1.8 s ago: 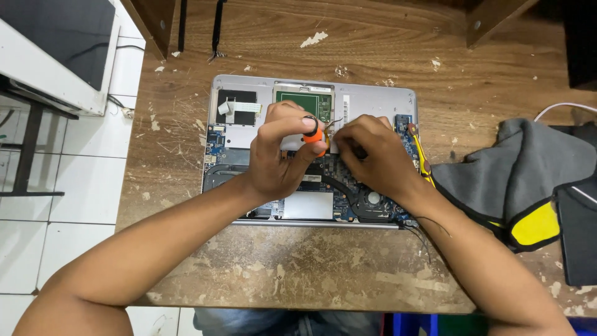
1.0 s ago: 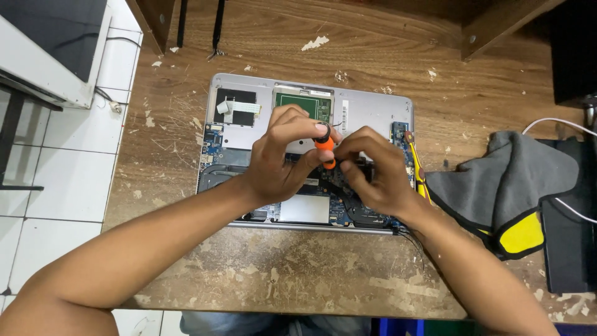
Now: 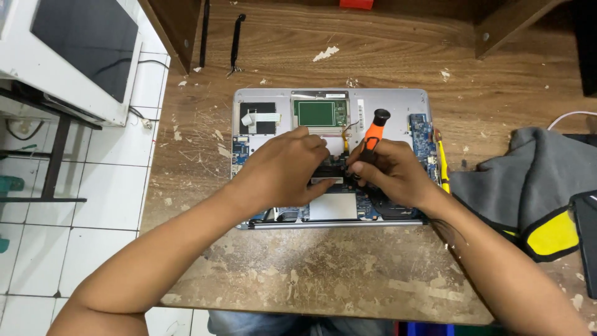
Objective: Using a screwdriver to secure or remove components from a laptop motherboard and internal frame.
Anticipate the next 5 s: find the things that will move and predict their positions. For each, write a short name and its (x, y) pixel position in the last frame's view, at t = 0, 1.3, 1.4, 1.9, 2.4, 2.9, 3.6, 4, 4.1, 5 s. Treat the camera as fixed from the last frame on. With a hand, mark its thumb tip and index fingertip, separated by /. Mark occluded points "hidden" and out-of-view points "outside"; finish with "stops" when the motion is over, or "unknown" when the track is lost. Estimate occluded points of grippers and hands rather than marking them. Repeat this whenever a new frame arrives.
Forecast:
orange and black screwdriver: (371, 138) (373, 150) (371, 149) (364, 151) (357, 161) (338, 171) (340, 164) (343, 170) (349, 173) (340, 178)
opened silver laptop with exposed motherboard: (334, 157) (345, 153) stops
left hand: (327, 186)/(322, 159) (322, 184)/(338, 153) (324, 184)/(339, 153) (316, 177)/(337, 152) (314, 180)/(338, 152) (314, 180)/(339, 152) (329, 153)/(357, 134) (347, 174)/(360, 165) (352, 175)/(363, 168) (358, 190)/(354, 179)
right hand: (355, 166)/(349, 163) (344, 165)/(336, 161) (343, 164)/(336, 161) (340, 168)/(335, 164) (334, 175)/(333, 173) (320, 184)/(324, 174) (325, 183)/(318, 174) (330, 187)/(322, 182) (327, 187)/(324, 182) (322, 184)/(328, 181)

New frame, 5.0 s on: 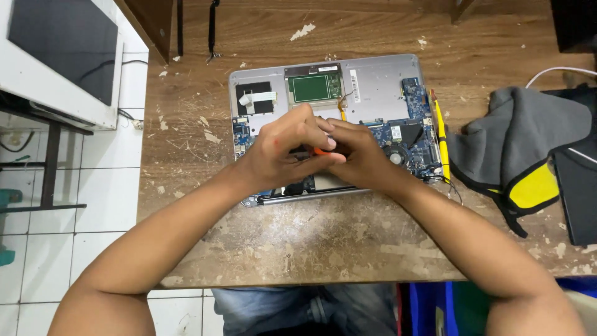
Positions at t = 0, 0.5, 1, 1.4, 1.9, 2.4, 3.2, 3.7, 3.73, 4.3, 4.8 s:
orange and black screwdriver: (321, 150) (325, 142) (324, 145) (320, 149) (318, 152) (324, 148) (319, 145) (320, 142) (321, 141) (325, 138) (322, 135)
left hand: (338, 159)/(333, 147) (330, 145)/(338, 131) (329, 151)/(343, 136) (338, 157)/(336, 139) (333, 157)/(336, 142) (321, 148)/(336, 137) (332, 157)/(330, 135) (335, 154)/(330, 131) (335, 153)/(332, 129) (334, 157)/(336, 121) (334, 153)/(336, 120)
right hand: (306, 159)/(311, 156) (319, 160)/(314, 165) (316, 160)/(310, 157) (316, 162)/(318, 149) (317, 163)/(312, 153) (315, 161)/(308, 154) (319, 158)/(316, 155) stops

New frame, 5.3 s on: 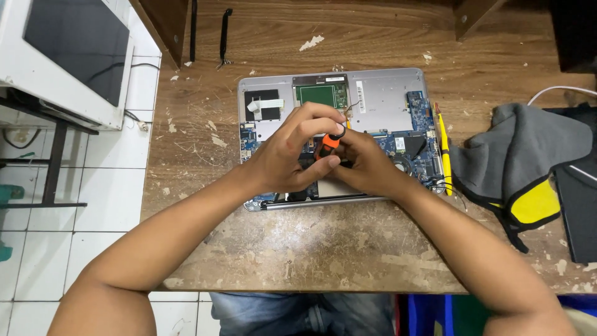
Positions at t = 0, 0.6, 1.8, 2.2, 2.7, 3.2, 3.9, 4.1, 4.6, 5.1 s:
orange and black screwdriver: (330, 142) (330, 142) (324, 152) (329, 151) (325, 154) (327, 155) (322, 157) (326, 152) (327, 158) (328, 150)
left hand: (340, 159)/(342, 129) (340, 160)/(342, 129) (321, 154)/(332, 143) (336, 163)/(337, 142) (343, 163)/(338, 147) (337, 160)/(341, 149) (338, 159)/(340, 151) (341, 161)/(341, 145) (339, 162)/(344, 152) (337, 158)/(340, 145)
right hand: (323, 163)/(317, 149) (321, 165)/(314, 153) (320, 165)/(315, 160) (321, 166)/(322, 161) (320, 167)/(322, 158) (318, 170)/(320, 161) (318, 169)/(318, 160) (321, 165)/(314, 160) (321, 171)/(320, 163) (321, 166)/(316, 164)

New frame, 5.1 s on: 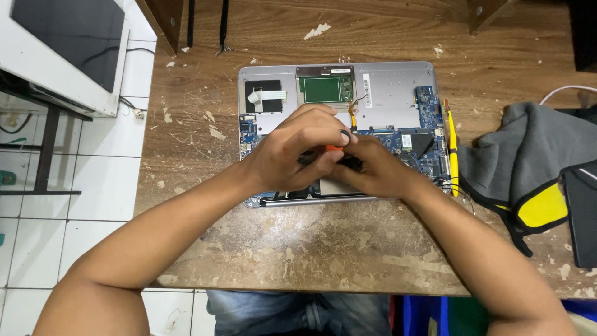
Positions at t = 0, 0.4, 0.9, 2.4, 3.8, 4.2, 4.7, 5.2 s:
left hand: (344, 157)/(348, 142) (345, 161)/(345, 137) (341, 153)/(346, 130) (338, 152)/(343, 138) (323, 155)/(340, 132) stops
right hand: (325, 163)/(319, 161) (328, 158)/(321, 149) (331, 161)/(324, 145) (323, 165)/(323, 157) (326, 163)/(317, 150) (326, 159)/(324, 146) (321, 159)/(326, 147) (322, 160)/(322, 142)

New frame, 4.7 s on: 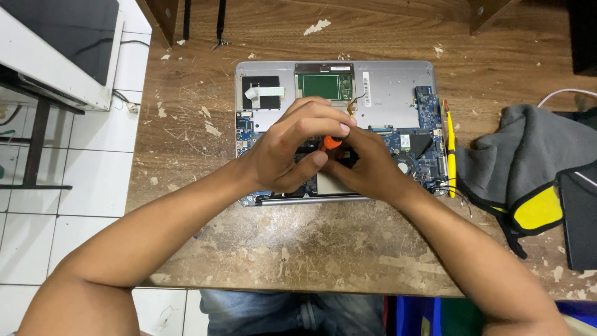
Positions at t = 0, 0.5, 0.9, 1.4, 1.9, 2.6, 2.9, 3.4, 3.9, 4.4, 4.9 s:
left hand: (323, 154)/(341, 132) (322, 156)/(342, 134) (323, 157)/(343, 134) (324, 150)/(342, 136) (342, 168)/(344, 134) (329, 154)/(344, 133) (342, 156)/(344, 125) (340, 152)/(346, 134) (336, 154)/(344, 141) (341, 156)/(342, 139) (344, 160)/(343, 141)
right hand: (319, 157)/(325, 146) (321, 159)/(321, 141) (320, 166)/(313, 144) (323, 165)/(315, 153) (323, 161)/(326, 150) (324, 163)/(325, 153) (325, 161)/(322, 153) (320, 160)/(318, 161) (324, 164)/(319, 159) (321, 164)/(315, 156) (323, 160)/(316, 151)

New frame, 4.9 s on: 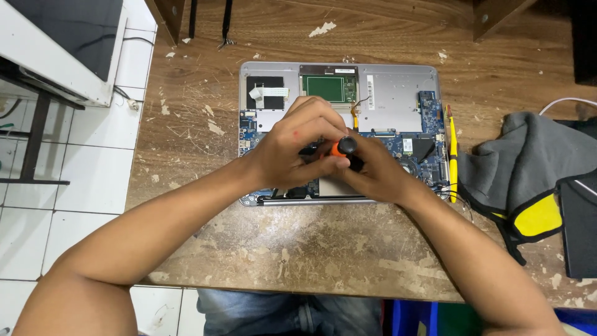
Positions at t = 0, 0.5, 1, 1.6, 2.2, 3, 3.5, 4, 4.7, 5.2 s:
left hand: (348, 163)/(348, 144) (349, 163)/(347, 141) (348, 154)/(355, 133) (349, 158)/(351, 133) (347, 159)/(353, 133) (340, 152)/(354, 134) (345, 152)/(354, 131) stops

